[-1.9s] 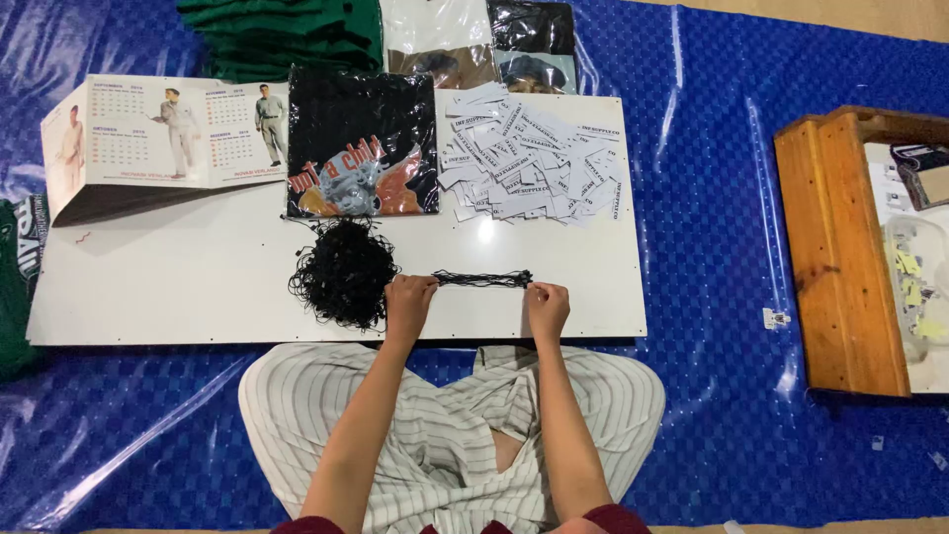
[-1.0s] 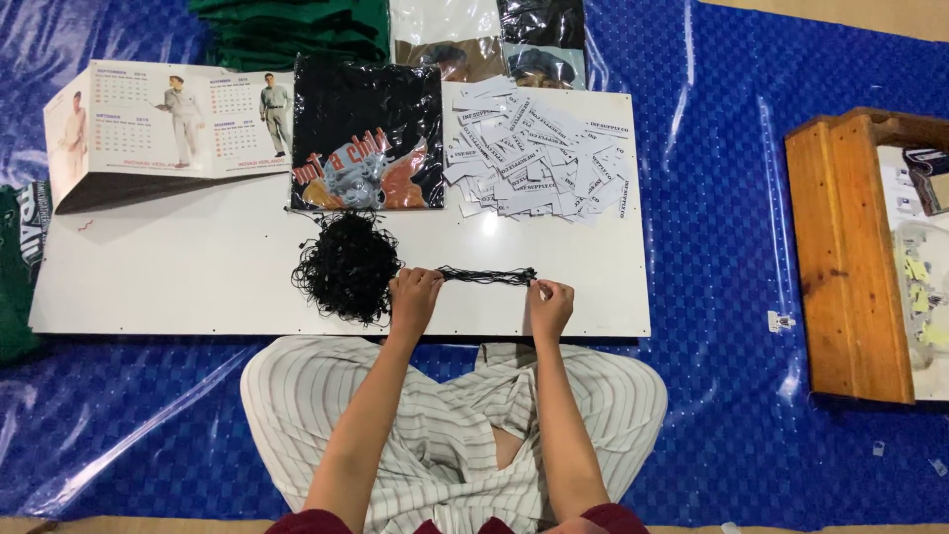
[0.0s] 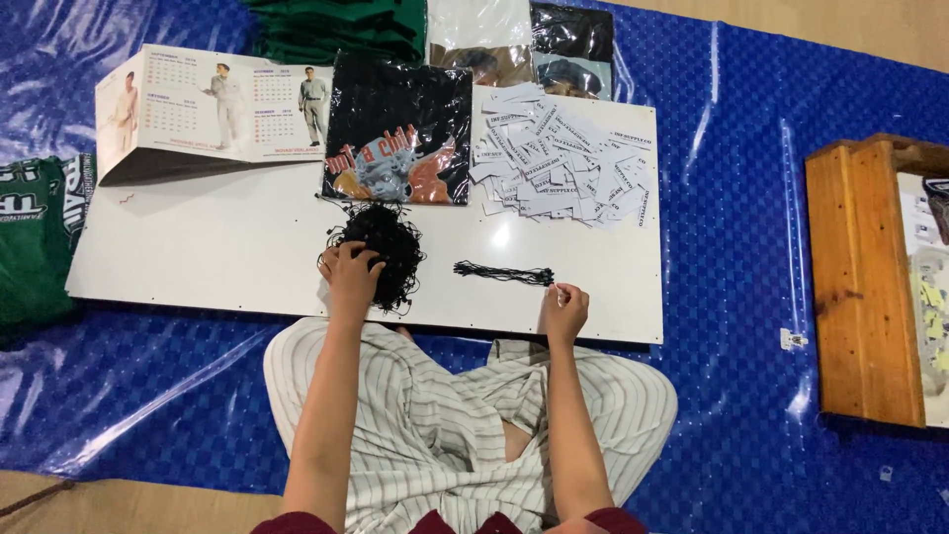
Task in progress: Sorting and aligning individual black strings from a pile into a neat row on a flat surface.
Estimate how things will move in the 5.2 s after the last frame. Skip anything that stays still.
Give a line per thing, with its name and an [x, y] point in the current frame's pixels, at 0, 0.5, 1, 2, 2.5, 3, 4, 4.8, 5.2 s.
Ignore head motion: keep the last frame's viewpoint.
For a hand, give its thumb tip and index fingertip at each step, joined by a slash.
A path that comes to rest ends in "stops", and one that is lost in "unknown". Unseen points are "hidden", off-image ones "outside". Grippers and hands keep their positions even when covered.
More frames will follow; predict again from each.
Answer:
thin black string: hidden [361, 246] [380, 251] [493, 295] [508, 294] [509, 283] hidden hidden hidden
left hand: [383, 265]/[376, 257] [368, 241]/[360, 238] [383, 249]/[384, 245] [461, 292]/[462, 289] [462, 290]/[462, 288] [467, 279]/[465, 277] [432, 260]/[429, 255] [383, 256]/[374, 251] [328, 244]/[326, 237]
right hand: [551, 287]/[559, 288] [551, 288]/[559, 288] [554, 289]/[564, 286] [536, 300]/[534, 301] [556, 296]/[558, 296] [553, 289]/[557, 290] [553, 289]/[561, 292] [553, 294]/[560, 295] [560, 291]/[566, 291]

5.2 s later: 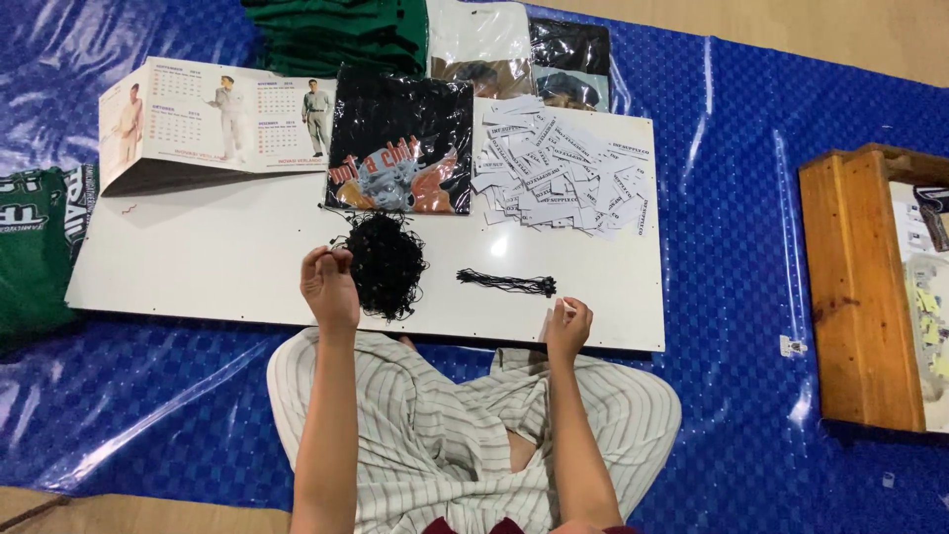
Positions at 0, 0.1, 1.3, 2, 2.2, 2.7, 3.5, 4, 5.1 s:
thin black string: [338, 248] [365, 259] [500, 306] [506, 293] [505, 292] [505, 292] hidden hidden hidden
thin black string: hidden hidden hidden hidden hidden hidden hidden [360, 276] [438, 303]
left hand: [328, 255]/[326, 248] [366, 260]/[362, 251] [451, 300]/[448, 299] [460, 289]/[457, 287] [461, 288]/[459, 285] [461, 287]/[457, 282] [355, 271]/[346, 268] [368, 271]/[356, 274] [460, 310]/[462, 306]
right hand: [558, 301]/[564, 301] [558, 301]/[563, 301] [551, 311]/[554, 312] [552, 299]/[559, 299] [553, 299]/[559, 298] [552, 298]/[558, 299] [555, 302]/[561, 300] [555, 303]/[561, 299] [526, 313]/[528, 303]

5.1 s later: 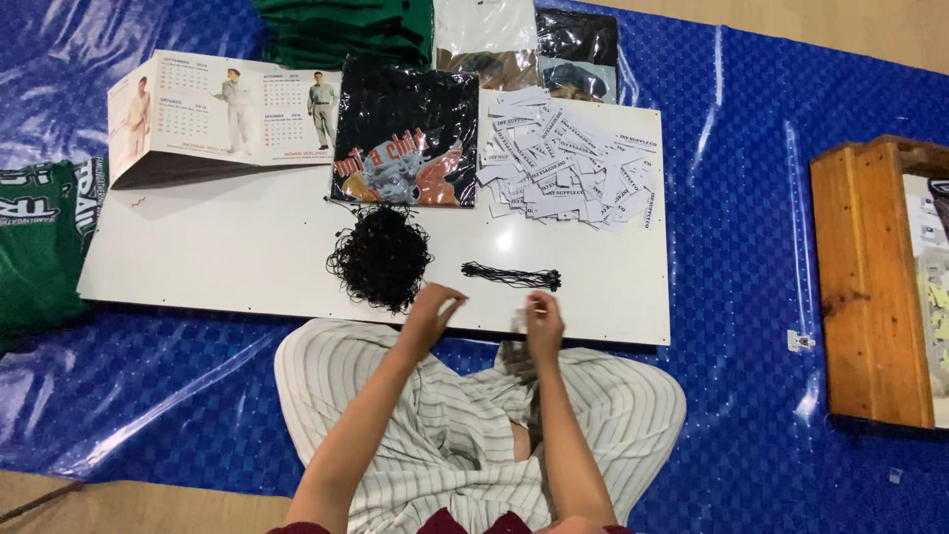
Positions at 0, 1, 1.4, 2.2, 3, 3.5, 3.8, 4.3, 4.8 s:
thin black string: [442, 294] [506, 291] [509, 283] [510, 280] hidden hidden hidden hidden hidden
thin black string: hidden hidden hidden hidden hidden hidden [378, 241] [348, 244] [358, 252]
left hand: [463, 301]/[465, 297] [461, 285]/[461, 281] [469, 278]/[464, 275] [468, 272]/[467, 270] [376, 235]/[375, 230] [386, 236]/[384, 232] [382, 242]/[378, 237] [335, 242]/[330, 241] [347, 248]/[342, 246]
right hand: [530, 304]/[532, 295] [550, 294]/[559, 291] [558, 287]/[563, 279] [554, 285]/[563, 280] [558, 286]/[565, 283] stops

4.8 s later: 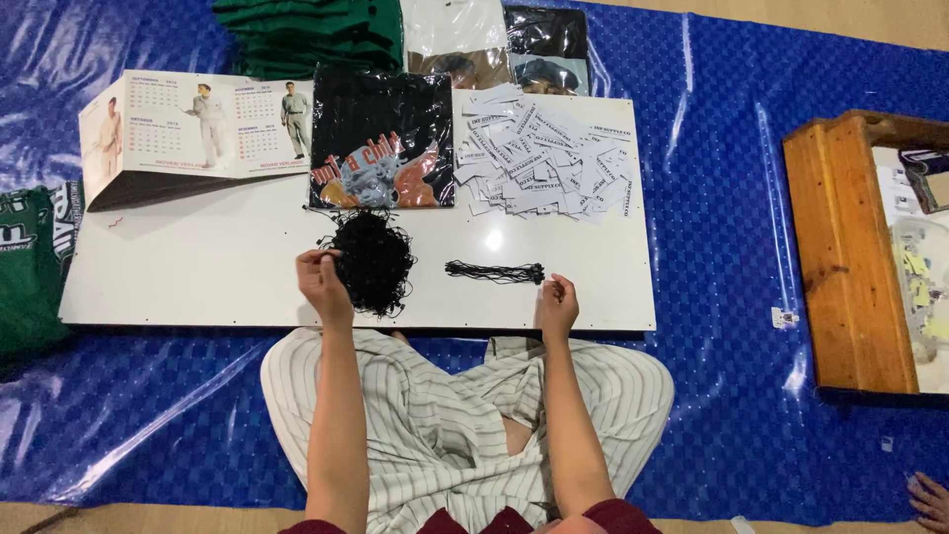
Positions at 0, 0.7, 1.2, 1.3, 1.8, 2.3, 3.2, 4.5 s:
thin black string: [340, 258] [445, 295] [446, 293] [446, 298] [492, 285] [497, 274] [497, 274] hidden
left hand: [328, 255]/[323, 254] [471, 320]/[473, 316] [471, 320]/[469, 315] [471, 315]/[468, 313] [446, 286]/[443, 282] [454, 271]/[450, 266] [454, 268]/[451, 265] [346, 230]/[345, 228]
right hand: [546, 286]/[550, 276] [466, 317]/[468, 307] [473, 316]/[477, 303] [482, 313]/[489, 299] [535, 289]/[551, 271] [544, 276]/[554, 264] stops

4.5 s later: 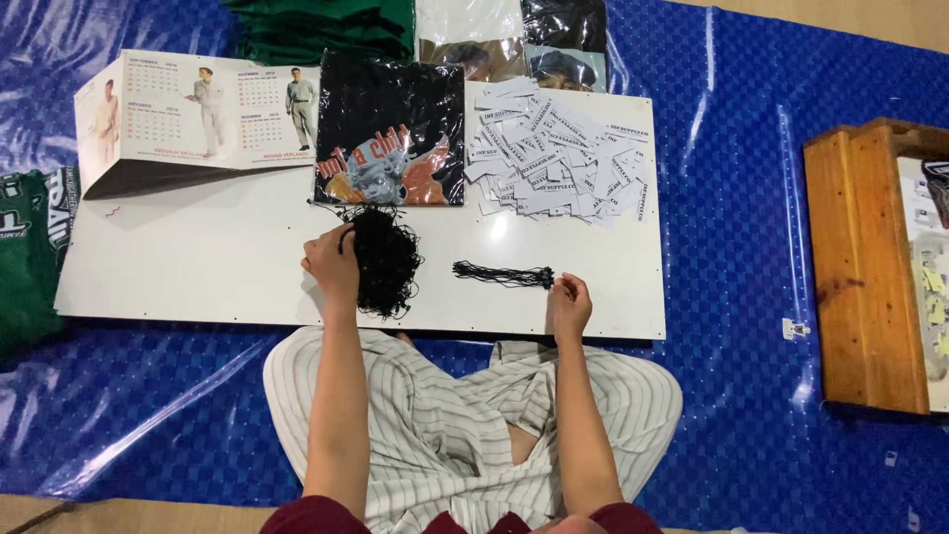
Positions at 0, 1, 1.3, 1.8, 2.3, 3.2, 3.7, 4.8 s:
thin black string: hidden [343, 246] [348, 250] [357, 266] [408, 283] hidden hidden [435, 306]
left hand: [349, 229]/[348, 227] [335, 247]/[336, 243] [336, 251]/[339, 247] [355, 259]/[350, 255] [430, 279]/[425, 274] [396, 278]/[393, 273] [406, 279]/[401, 277] [476, 320]/[477, 315]
right hand: [555, 284]/[562, 275] [554, 286]/[559, 277] [555, 286]/[560, 277] [555, 288]/[559, 278] [554, 288]/[558, 277] [552, 289]/[556, 278] [551, 287]/[555, 279] [482, 321]/[478, 312]

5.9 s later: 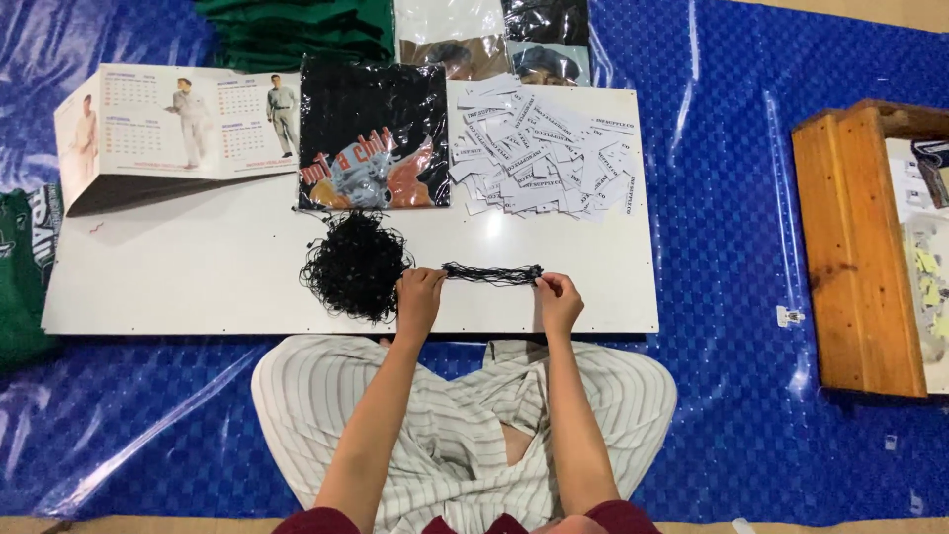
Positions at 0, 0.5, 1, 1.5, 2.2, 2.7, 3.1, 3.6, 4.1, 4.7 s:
thin black string: hidden hidden hidden [414, 303] [428, 307] [477, 306] [492, 290] [494, 281] [493, 280] hidden
left hand: [443, 277]/[444, 275] [446, 278]/[445, 275] [434, 282]/[433, 274] [433, 315]/[431, 311] [472, 323]/[467, 318] [456, 309]/[456, 303] [445, 294]/[444, 290] [446, 283]/[449, 280] [447, 281]/[447, 277] [433, 279]/[430, 273]
right hand: [538, 280]/[545, 277] [539, 280]/[546, 276] [544, 285]/[551, 281] [498, 305]/[500, 297] [474, 324]/[468, 316] [506, 303]/[507, 298] [540, 291]/[543, 289] [542, 284]/[545, 280] stops

